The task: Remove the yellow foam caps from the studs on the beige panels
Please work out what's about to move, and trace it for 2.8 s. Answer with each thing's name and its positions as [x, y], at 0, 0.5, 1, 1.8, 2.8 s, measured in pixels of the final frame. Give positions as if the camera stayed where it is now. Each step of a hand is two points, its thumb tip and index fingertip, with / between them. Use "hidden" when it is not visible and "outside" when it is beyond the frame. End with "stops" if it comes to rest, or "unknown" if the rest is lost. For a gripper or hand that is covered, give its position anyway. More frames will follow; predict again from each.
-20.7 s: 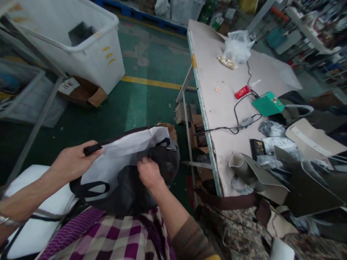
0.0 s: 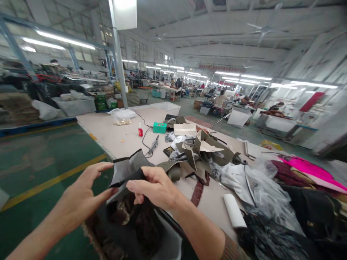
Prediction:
black fabric tote bag with grey lining: [136, 213] [129, 238] [119, 244] [102, 231] [98, 238]
right hand: [126, 188]/[134, 192] [114, 218]/[124, 219] [134, 215]/[145, 220] [108, 230]/[114, 237] [99, 230]/[104, 226]

